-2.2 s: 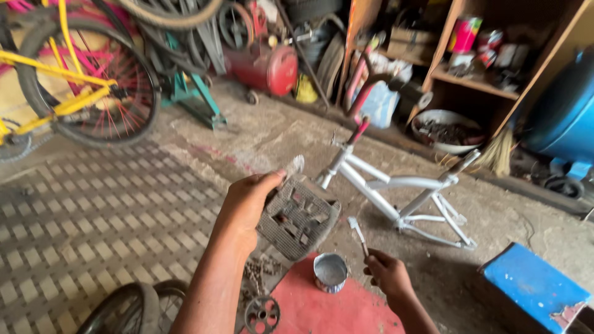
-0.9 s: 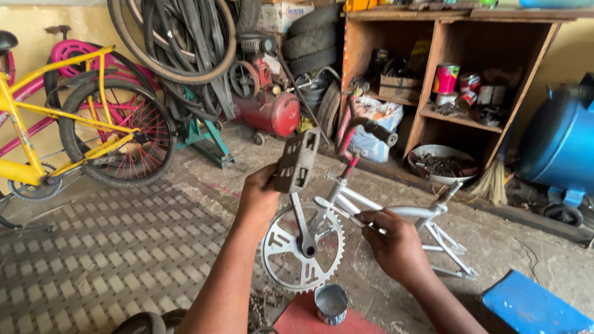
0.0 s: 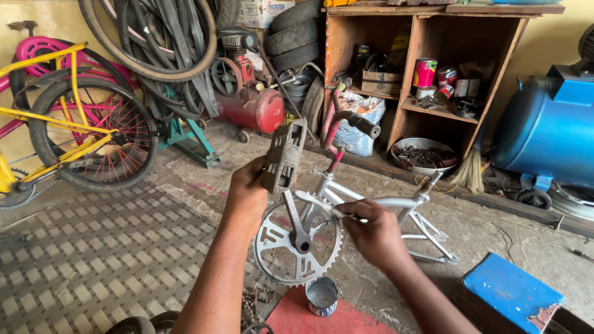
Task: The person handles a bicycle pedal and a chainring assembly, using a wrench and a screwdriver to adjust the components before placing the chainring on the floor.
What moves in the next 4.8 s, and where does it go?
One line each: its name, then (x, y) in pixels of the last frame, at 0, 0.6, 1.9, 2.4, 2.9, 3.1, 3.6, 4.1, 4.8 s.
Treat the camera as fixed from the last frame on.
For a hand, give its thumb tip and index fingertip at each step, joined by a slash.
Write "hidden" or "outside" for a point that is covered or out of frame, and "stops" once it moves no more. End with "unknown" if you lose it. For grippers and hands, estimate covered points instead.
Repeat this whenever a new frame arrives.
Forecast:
bicycle crank with pedal and silver chainring: (291, 206) (292, 204) (298, 184) (295, 185) (287, 184) (276, 186) (258, 185) (237, 174) (212, 178)
paint-covered toothbrush: (325, 206) (347, 210) (323, 225) (313, 222) (303, 218) (317, 233) (308, 220) (289, 227) (292, 215)
left hand: (279, 169)/(284, 162) (277, 164)/(282, 153) (283, 182)/(278, 172) (279, 181)/(272, 172) (273, 177)/(266, 169) (262, 175)/(252, 169) (239, 172)/(230, 165) (214, 163)/(201, 155) (182, 176)/(171, 168)
right hand: (343, 221)/(337, 210) (363, 228)/(357, 219) (338, 237)/(326, 219) (327, 233)/(314, 221) (323, 238)/(309, 224) (332, 245)/(321, 230) (319, 231)/(309, 219) (298, 238)/(286, 222) (298, 232)/(291, 215)

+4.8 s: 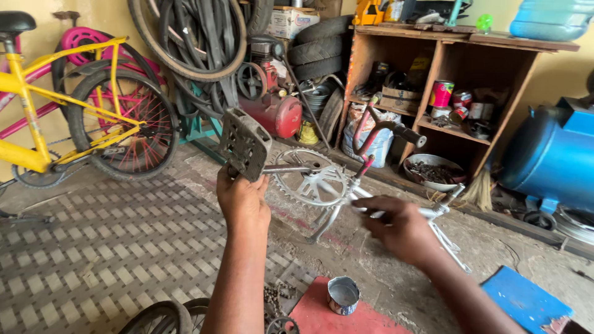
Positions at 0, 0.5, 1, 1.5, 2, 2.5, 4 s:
bicycle crank with pedal and silver chainring: (277, 169) (278, 161) (286, 164) (307, 197) (312, 199) (304, 170) (300, 201)
paint-covered toothbrush: (356, 207) (326, 210) (372, 213) (352, 281) (350, 281) (384, 225) (349, 208)
left hand: (252, 165)/(238, 157) (250, 158)/(237, 152) (263, 157)/(246, 147) (292, 171)/(293, 163) (294, 173)/(296, 161) (264, 134)/(282, 123) (248, 154)/(265, 162)
right hand: (363, 223)/(354, 207) (348, 227)/(339, 213) (368, 218)/(361, 204) (362, 283)/(359, 282) (358, 287)/(358, 285) (391, 234)/(385, 232) (371, 208)/(363, 205)

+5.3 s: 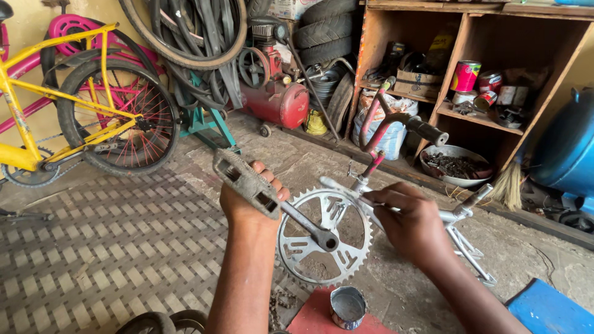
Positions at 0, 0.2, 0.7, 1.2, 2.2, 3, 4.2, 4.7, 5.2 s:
bicycle crank with pedal and silver chainring: (293, 212) (296, 198) (287, 192) (279, 189) (260, 186) (260, 188) (290, 209) (295, 207) (296, 202)
paint-covered toothbrush: (349, 192) (333, 215) (333, 227) (344, 217) (373, 206) (372, 220) (352, 210) (377, 190) (367, 189)
left hand: (242, 161)/(255, 169) (235, 163)/(246, 159) (220, 170)/(233, 159) (207, 165)/(218, 154) (189, 177)/(198, 166) (180, 176)/(201, 179) (228, 162)/(242, 170) stops
right hand: (372, 210)/(365, 199) (364, 228)/(357, 221) (360, 240)/(351, 229) (367, 237)/(362, 224) (393, 226)/(388, 218) (380, 236)/(374, 228) (380, 225)/(373, 219) (395, 212)/(392, 203) (386, 216)/(384, 204)

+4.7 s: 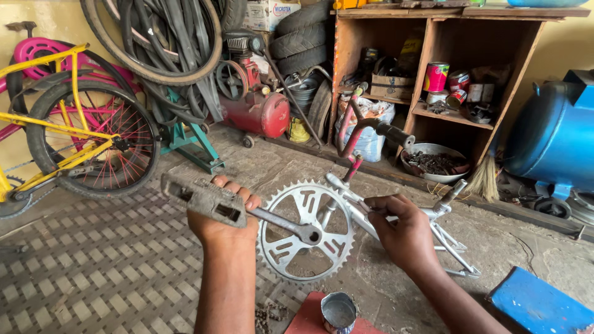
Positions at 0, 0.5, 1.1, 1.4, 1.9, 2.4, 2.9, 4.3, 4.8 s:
bicycle crank with pedal and silver chainring: (271, 217) (272, 213) (281, 215) (282, 214) (280, 212) (269, 211) (253, 204) (267, 207) (278, 213)
paint-covered toothbrush: (351, 194) (342, 194) (336, 196) (345, 189) (359, 188) (366, 183) (360, 188) (349, 203) (343, 197)
left hand: (200, 178)/(219, 185) (202, 180)/(219, 187) (215, 179)/(230, 187) (216, 178)/(233, 185) (209, 180)/(230, 185) (189, 186)/(209, 189) (178, 195)/(189, 196) (188, 186)/(209, 190) (209, 182)/(225, 189)
right hand: (369, 215)/(366, 206) (361, 218)/(359, 207) (353, 220)/(350, 212) (360, 211)/(357, 201) (378, 213)/(374, 200) (380, 210)/(378, 197) (379, 214)/(377, 202) (371, 221)/(366, 214) (369, 208)/(361, 201)

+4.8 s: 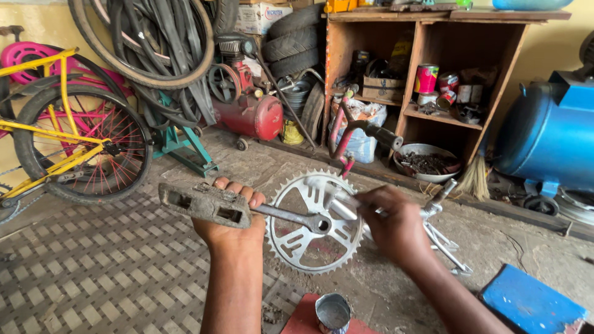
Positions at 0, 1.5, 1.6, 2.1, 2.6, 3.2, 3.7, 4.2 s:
bicycle crank with pedal and silver chainring: (273, 212) (276, 186) (278, 186) (288, 186) (246, 184) (242, 183) (252, 188) (249, 188)
paint-covered toothbrush: (338, 195) (336, 216) (330, 219) (330, 219) (335, 212) (303, 231) (348, 207) (337, 214)
left hand: (204, 181)/(220, 188) (247, 167)/(241, 165) (250, 166)/(245, 163) (255, 175)/(256, 160) (194, 189)/(200, 171) (179, 186)/(187, 169) (177, 186)/(189, 167) (168, 188)/(182, 172)
right hand: (364, 206)/(355, 199) (353, 230)/(344, 219) (348, 231)/(337, 221) (345, 229)/(337, 221) (350, 238)/(347, 228) (333, 257)/(326, 247) (354, 230)/(351, 221) (364, 233)/(361, 225)

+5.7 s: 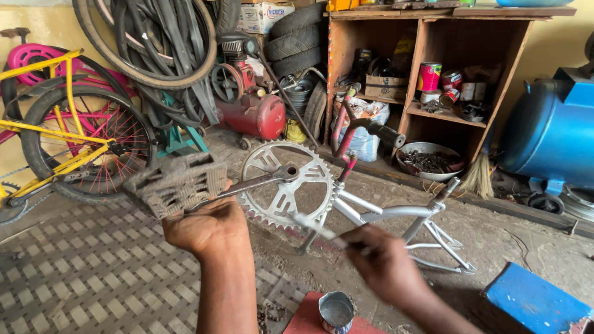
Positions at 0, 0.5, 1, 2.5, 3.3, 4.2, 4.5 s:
bicycle crank with pedal and silver chainring: (243, 186) (249, 196) (269, 205) (262, 189) (244, 188) (255, 190) (258, 190)
paint-covered toothbrush: (321, 230) (353, 192) (335, 193) (310, 221) (314, 229) (364, 184) (305, 243)
left hand: (164, 193)/(172, 169) (168, 197)/(182, 196) (205, 183)/(218, 186) (211, 188)/(217, 193) (183, 199)/(187, 172) (171, 198)/(190, 195) (178, 197)/(196, 196)
right hand: (349, 251)/(341, 241) (372, 221)/(370, 214) (358, 215)/(353, 207) (320, 229)/(313, 217) (338, 254)/(333, 243) (377, 211)/(375, 203) (335, 261)/(327, 256)

